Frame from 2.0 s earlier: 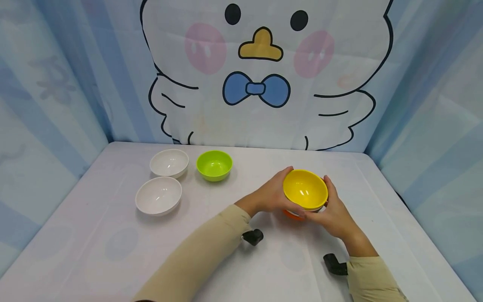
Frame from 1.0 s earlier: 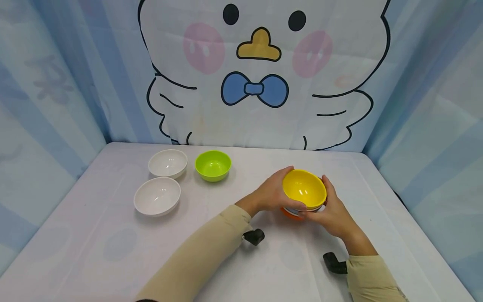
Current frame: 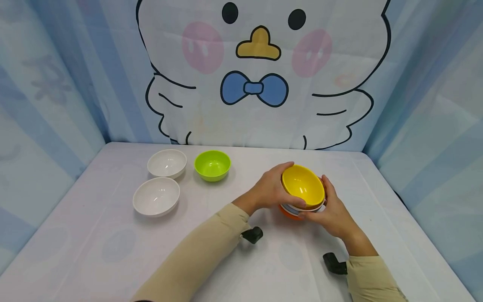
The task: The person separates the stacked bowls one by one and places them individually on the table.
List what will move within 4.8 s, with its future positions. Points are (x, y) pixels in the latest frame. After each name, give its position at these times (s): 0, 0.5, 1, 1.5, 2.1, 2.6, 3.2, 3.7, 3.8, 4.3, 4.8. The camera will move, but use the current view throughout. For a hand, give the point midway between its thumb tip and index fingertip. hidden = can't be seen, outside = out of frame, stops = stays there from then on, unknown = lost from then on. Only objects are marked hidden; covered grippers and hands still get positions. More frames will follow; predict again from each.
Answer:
yellow bowl: (303, 186) (305, 188) (306, 187) (296, 177) (264, 168) (239, 166) (218, 175) (215, 183) (215, 184) (215, 189) (216, 192)
left hand: (300, 181) (301, 182) (301, 183) (291, 173) (261, 165) (236, 163) (218, 173) (213, 181) (213, 182) (213, 185) (214, 189)

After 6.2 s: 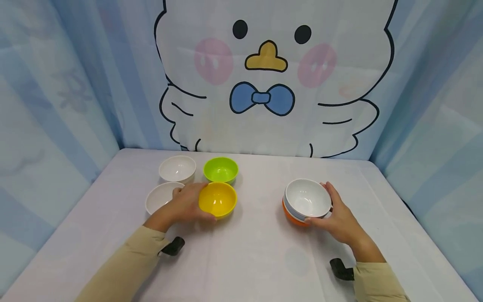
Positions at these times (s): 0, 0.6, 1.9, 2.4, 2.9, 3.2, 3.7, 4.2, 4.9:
left hand: (215, 200) (216, 199) (292, 194) (300, 195) (303, 197) (304, 196) (304, 196) (305, 194) (303, 191)

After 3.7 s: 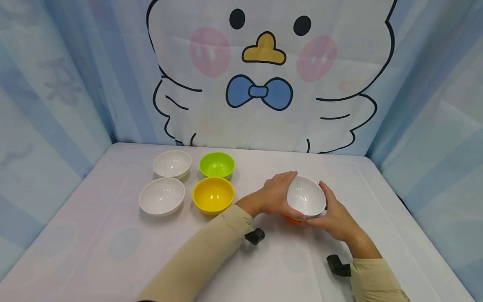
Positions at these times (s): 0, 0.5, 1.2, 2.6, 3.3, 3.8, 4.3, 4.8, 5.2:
white bowl: (305, 197) (306, 195) (305, 191) (273, 173) (237, 179) (220, 188) (197, 200) (176, 217) (157, 230)
left hand: (302, 193) (302, 191) (301, 187) (269, 171) (236, 179) (218, 186) (198, 198) (177, 215) (159, 228)

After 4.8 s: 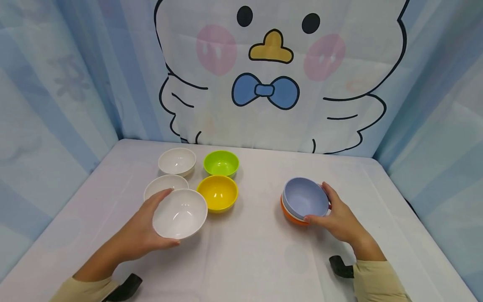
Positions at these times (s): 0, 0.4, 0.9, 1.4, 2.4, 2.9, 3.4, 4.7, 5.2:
white bowl: (180, 215) (161, 226) (154, 232) (152, 236) (153, 232) stops
left hand: (181, 212) (163, 225) (155, 231) (152, 233) (153, 231) (151, 231) (164, 222) (273, 213) (287, 206)

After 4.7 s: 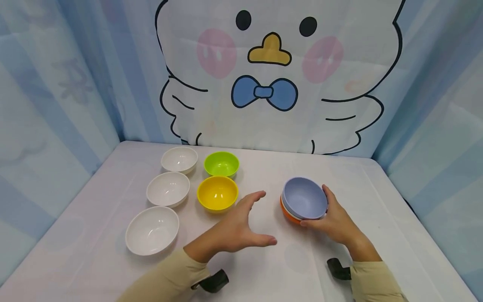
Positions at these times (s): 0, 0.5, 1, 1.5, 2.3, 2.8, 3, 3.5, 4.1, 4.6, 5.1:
blue bowl: (305, 198) (305, 198) (305, 198) (306, 198) (307, 198) (307, 197) (307, 197) (307, 190) (293, 183) (274, 187) (249, 191)
left hand: (272, 213) (286, 205) (293, 194) (301, 193) (304, 196) (303, 193) (302, 192) (301, 186) (289, 180) (270, 185) (246, 189)

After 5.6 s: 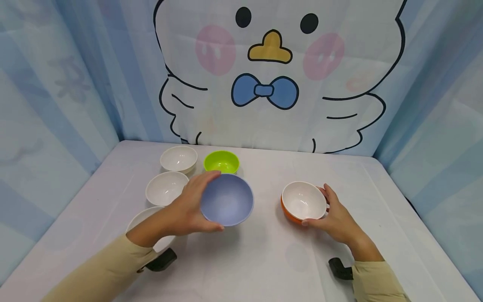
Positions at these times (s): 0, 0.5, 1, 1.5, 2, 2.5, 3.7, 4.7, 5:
blue bowl: (226, 200) (211, 209) (205, 217) (207, 224) (211, 230) (213, 234) (207, 236) (212, 243) (212, 243)
left hand: (225, 199) (210, 208) (205, 215) (207, 222) (210, 228) (212, 233) (206, 235) (263, 195) (284, 187)

